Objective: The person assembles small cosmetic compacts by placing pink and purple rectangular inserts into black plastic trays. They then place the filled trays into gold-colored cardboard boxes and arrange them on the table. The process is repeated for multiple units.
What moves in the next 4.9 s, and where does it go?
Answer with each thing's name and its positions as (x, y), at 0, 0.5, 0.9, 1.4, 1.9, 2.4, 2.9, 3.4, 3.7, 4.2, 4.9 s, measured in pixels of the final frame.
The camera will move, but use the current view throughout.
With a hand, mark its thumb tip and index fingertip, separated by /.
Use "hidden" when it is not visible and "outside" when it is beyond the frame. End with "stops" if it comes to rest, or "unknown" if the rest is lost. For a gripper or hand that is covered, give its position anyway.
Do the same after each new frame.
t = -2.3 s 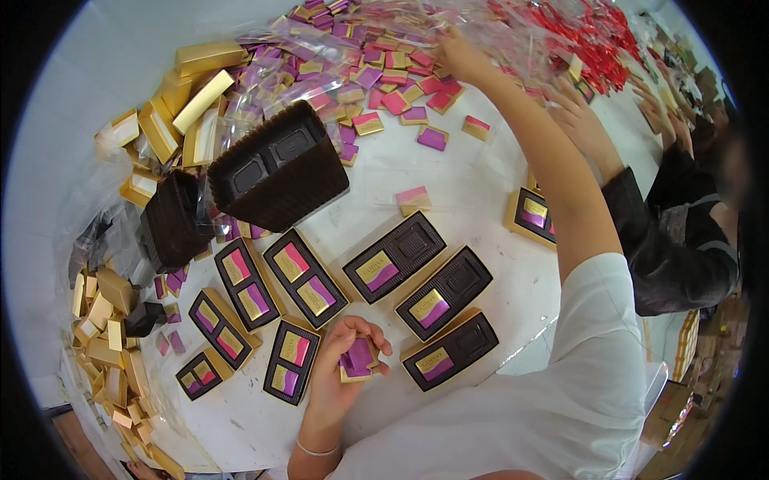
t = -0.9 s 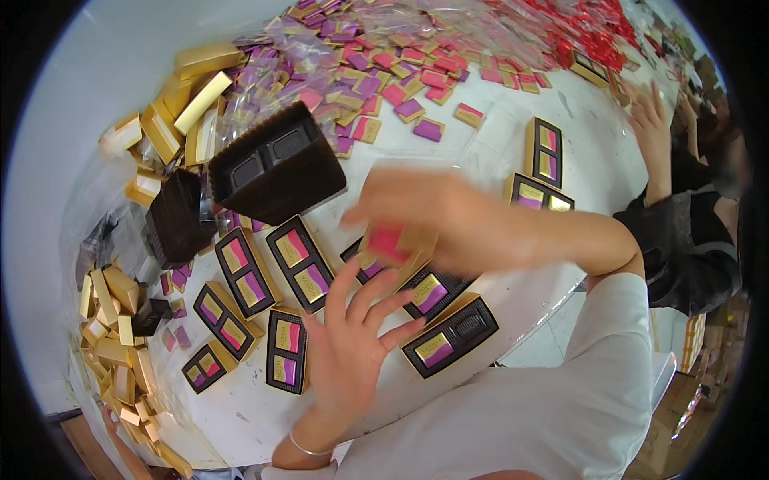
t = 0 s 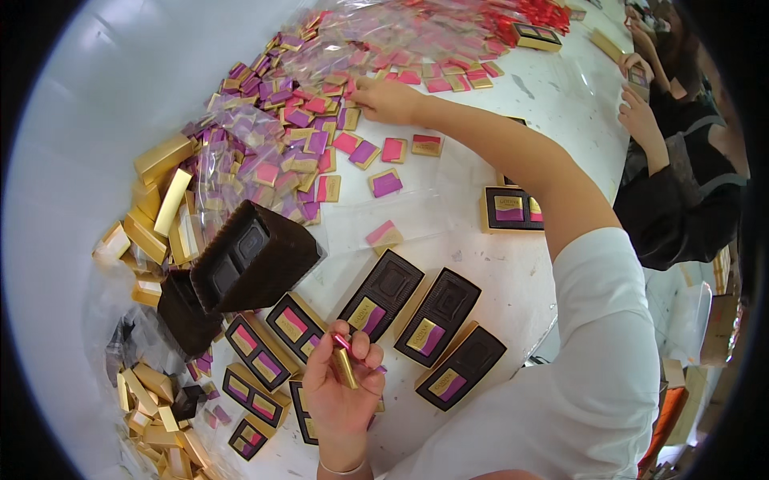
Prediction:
handful of pink and gold inserts: (345, 358) (376, 329) (384, 331) (423, 357) (398, 362) (346, 356) (385, 342) (413, 343) (422, 361) (386, 353) (425, 347)
pink and gold insert: hidden (388, 278) (431, 291) (440, 338) (433, 314) (385, 279) stops
pink and gold insert: hidden hidden hidden hidden hidden hidden (392, 346) (436, 298) (447, 323) (449, 294) (444, 310)
left hand: (318, 336)/(337, 322) (316, 316)/(365, 282) (343, 312)/(380, 291) (432, 336)/(442, 324) (403, 331)/(408, 350) (293, 319)/(343, 324) (337, 317)/(378, 309) (408, 320)/(416, 304) (436, 333)/(440, 338) (369, 320)/(391, 301) (444, 338)/(443, 311)
right hand: (362, 110)/(354, 102) (376, 284)/(343, 277) (418, 317)/(385, 265) (458, 323)/(398, 300) (454, 309)/(429, 305) (397, 279)/(381, 276) (413, 355)/(391, 337) (452, 288)/(434, 271) (463, 334)/(438, 315) (458, 302)/(442, 295) (457, 325)/(438, 307)

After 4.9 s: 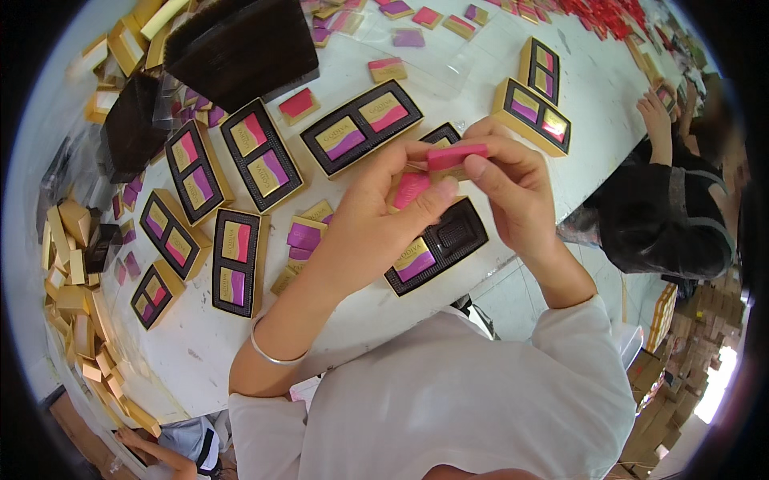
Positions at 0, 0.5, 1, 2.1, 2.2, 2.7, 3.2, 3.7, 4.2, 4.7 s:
gold box with black tray and inserts: (362, 127) (362, 127) (362, 127) (516, 94) (524, 77) (610, 53) stops
gold box with black tray and inserts: (437, 139) (437, 139) (437, 139) (524, 141) (526, 119) (605, 82) stops
gold box with black tray and inserts: (437, 246) (437, 246) (437, 246) (520, 196) (529, 170) (586, 87) stops
gold box with black tray and inserts: (261, 155) (261, 155) (261, 155) (261, 155) (261, 155) (261, 155) (261, 155) (261, 155) (261, 155) (449, 58)
gold box with black tray and inserts: (196, 172) (196, 172) (196, 172) (196, 172) (196, 172) (196, 172) (196, 172) (234, 117) (328, 72) (336, 69)
gold box with black tray and inserts: (238, 262) (238, 262) (238, 262) (238, 262) (238, 262) (238, 262) (238, 262) (278, 287) (557, 88) (557, 88)
gold box with black tray and inserts: (173, 233) (173, 233) (173, 233) (173, 233) (173, 233) (173, 233) (173, 233) (253, 165) (371, 112) (392, 100)
gold box with black tray and inserts: (155, 294) (155, 294) (155, 294) (155, 294) (155, 294) (160, 287) (164, 282) (260, 216) (383, 170) (435, 140)
handful of purple and gold inserts: (305, 240) (305, 240) (305, 240) (305, 240) (305, 240) (305, 240) (286, 298) (408, 176) (495, 96) (510, 97)
handful of pink and gold inserts: (412, 190) (431, 271) (353, 176) hidden hidden (138, 274) (176, 252) (206, 236) (282, 294) hidden
pink and gold insert: (383, 112) (383, 112) (383, 112) (510, 87) hidden hidden hidden hidden hidden hidden
pink and gold insert: (457, 160) (469, 294) (450, 232) hidden hidden (574, 160) stops
left hand: (445, 176)/(443, 158) (469, 272)/(456, 279) (338, 118)/(361, 143) (298, 109)/(297, 108) (303, 102)/(303, 104) (160, 249)/(147, 226) (141, 302)/(135, 295) (226, 205)/(209, 185) (333, 283)/(281, 213) (403, 198)/(329, 95)
right hand: (462, 169)/(446, 140) (480, 282)/(473, 267) (455, 245)/(457, 234) (490, 188)/(487, 137) (508, 154)/(504, 113) (382, 261)/(348, 210) (334, 316)/(298, 288) (449, 146)/(440, 122) (483, 92)/(490, 79) (494, 91)/(505, 91)

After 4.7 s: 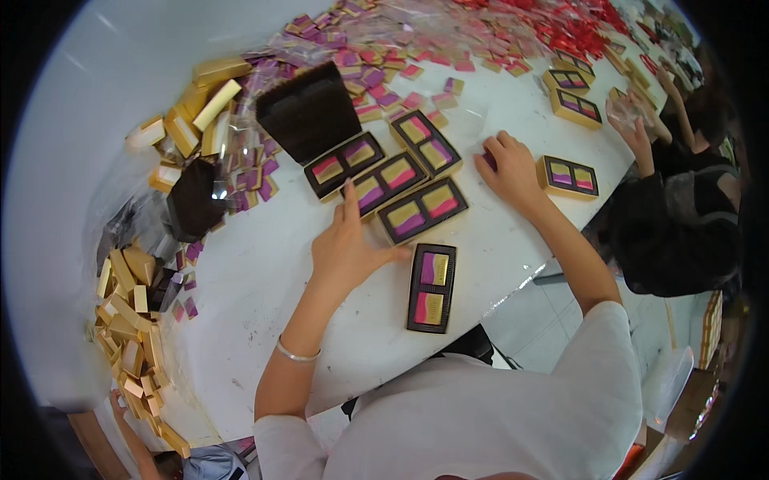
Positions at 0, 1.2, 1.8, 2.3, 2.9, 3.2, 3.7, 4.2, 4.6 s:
gold box with black tray and inserts: (425, 142) (465, 92) stops
gold box with black tray and inserts: (344, 164) (387, 133) stops
gold box with black tray and inserts: (387, 184) (441, 128) stops
gold box with black tray and inserts: (423, 210) (496, 155) stops
handful of purple and gold inserts: (490, 158) (468, 223) (462, 212) (456, 202) stops
handful of pink and gold inserts: hidden (319, 250) (225, 315) stops
gold cardboard box: hidden hidden hidden hidden (170, 337) (260, 286) (282, 288) stops
gold cardboard box: hidden hidden hidden (120, 299) (186, 395) (295, 352) (307, 341) stops
gold cardboard box: hidden hidden hidden (125, 265) (172, 277) (352, 286) (346, 281) stops
gold cardboard box: hidden hidden hidden hidden hidden hidden hidden (223, 101) (137, 187)
left hand: (409, 259)/(344, 183) (329, 248)/(316, 252) (181, 311)/(145, 306) (156, 299)/(140, 290) (185, 369)/(187, 368) (307, 319)/(288, 309) (223, 241)/(207, 229) (171, 251)/(166, 247) (155, 254)/(139, 227)
right hand: (479, 156)/(489, 153) (464, 221)/(463, 201) (229, 247)/(211, 228) (127, 281)/(135, 251) (188, 276)/(171, 275) (383, 301)/(368, 296) (298, 202)/(280, 190) (226, 133)/(217, 121) (182, 215)/(173, 210)

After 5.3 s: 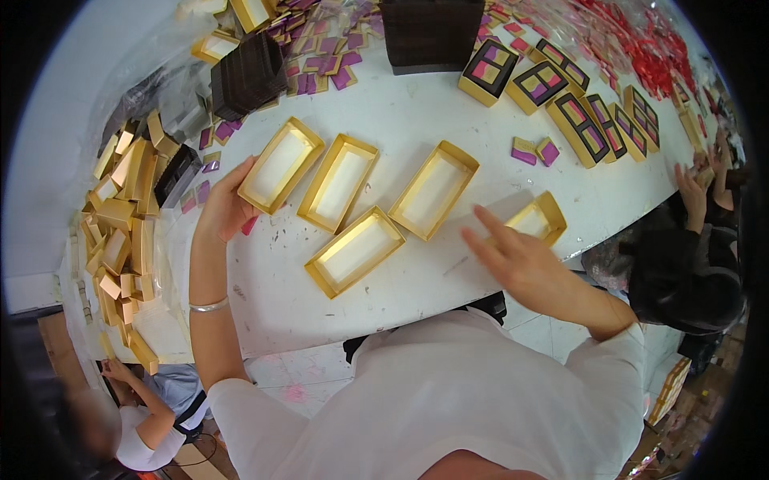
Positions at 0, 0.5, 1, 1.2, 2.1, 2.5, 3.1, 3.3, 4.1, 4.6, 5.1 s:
gold cardboard box: (434, 190) (436, 167) (474, 133) (433, 106) (501, 141) (501, 141) (501, 141) (501, 141) (491, 138) stops
gold cardboard box: (354, 251) (365, 249) (409, 184) (391, 180) (375, 242) (380, 216) (385, 188) (374, 171) (381, 165) stops
gold cardboard box: (533, 223) (466, 215) (494, 187) (491, 183) (509, 184) (509, 184) (509, 184) (509, 184) (496, 183) stops
gold cardboard box: (280, 164) (316, 154) (387, 93) (344, 101) (384, 149) (384, 149) (374, 142) (369, 124) (361, 119) stops
gold cardboard box: (338, 181) (376, 167) (428, 122) (385, 138) (430, 111) (452, 98) stops
gold cardboard box: hidden hidden (126, 183) (126, 183) (126, 183) (144, 160) (109, 172) (324, 243) (408, 211) stops
gold cardboard box: hidden hidden (140, 198) (140, 198) (140, 198) (157, 182) (138, 187) (306, 292) (430, 257) stops
black plastic tray: hidden hidden hidden hidden hidden hidden hidden hidden hidden outside (355, 110)
left hand: (248, 157)/(269, 157) (375, 221)/(367, 177) (434, 163)/(437, 91) (382, 175)/(382, 107) (281, 157)/(256, 127) (156, 179)/(145, 177) (132, 212)/(120, 203) (271, 260)/(277, 245) (410, 295)/(394, 267) (349, 96)/(331, 69) (347, 129)/(327, 84)
right hand: (499, 263)/(470, 229) (462, 199)/(455, 185) (488, 167)/(455, 127) (478, 167)/(440, 121) (411, 109)/(387, 86) (414, 244)/(403, 228) (417, 204)/(417, 192) (407, 181)/(405, 164) (515, 169)/(516, 132) (455, 4)/(463, 1) (376, 89)/(354, 62)

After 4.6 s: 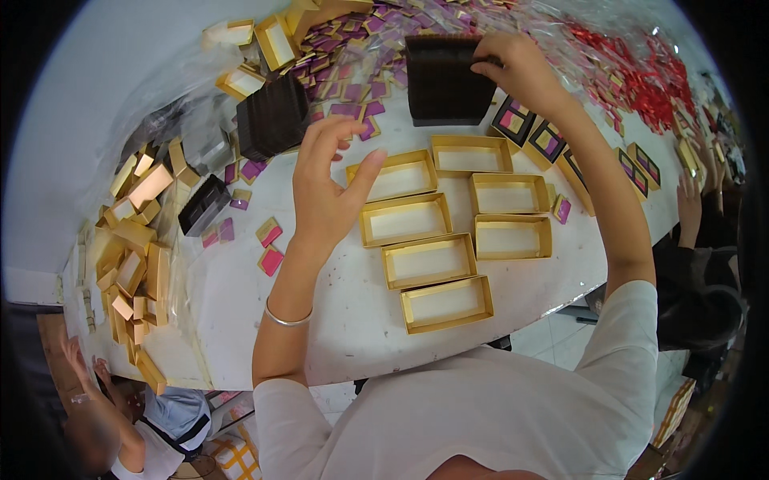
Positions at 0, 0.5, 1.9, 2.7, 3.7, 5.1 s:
black plastic tray: (449, 48) (384, 169) stops
black plastic tray: hidden hidden (447, 54) (390, 229) (396, 219) (397, 217)
left hand: (378, 156)/(362, 128) (374, 186)/(356, 141) (353, 198)/(343, 145) (384, 264)/(388, 197) (373, 251)/(372, 201) (404, 309)/(401, 252)
right hand: (476, 61)/(483, 58) (407, 156)/(384, 123) (475, 74)/(468, 56) (447, 243)/(415, 212) (447, 248)/(430, 225) (484, 277)/(457, 256)

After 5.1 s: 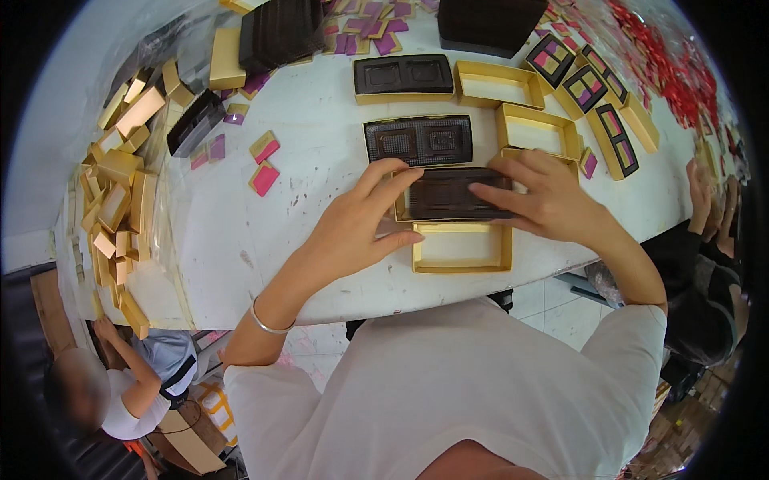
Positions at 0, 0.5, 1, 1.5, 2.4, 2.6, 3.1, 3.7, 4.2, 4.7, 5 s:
gold cardboard box: (452, 198) (434, 194) (432, 198) (434, 196) stops
black plastic tray: (457, 194) (434, 193) (434, 196) (434, 194) stops
black plastic tray: hidden hidden hidden hidden (549, 23) (515, 252) (463, 266) (450, 252) stops
black plastic tray: hidden hidden hidden hidden hidden hidden hidden hidden outside outside (560, 96)
left hand: (415, 242)/(418, 175) (397, 231)/(407, 178) (388, 230)/(412, 202) (398, 244)/(411, 204) (418, 276)/(420, 222) (425, 276)/(428, 216) (420, 284)/(441, 231) (416, 283)/(438, 239) (416, 288)/(416, 239) (456, 80)/(446, 16) (495, 114)/(521, 52)
right hand: (506, 217)/(481, 187) (493, 204)/(469, 192) (480, 196)/(467, 186) (533, 68)/(525, 44) (564, 31)/(553, 13) (528, 220)/(516, 212) (511, 288)/(485, 263) (506, 266)/(479, 256) (543, 117)/(542, 78) outside (565, 59)/(547, 59)

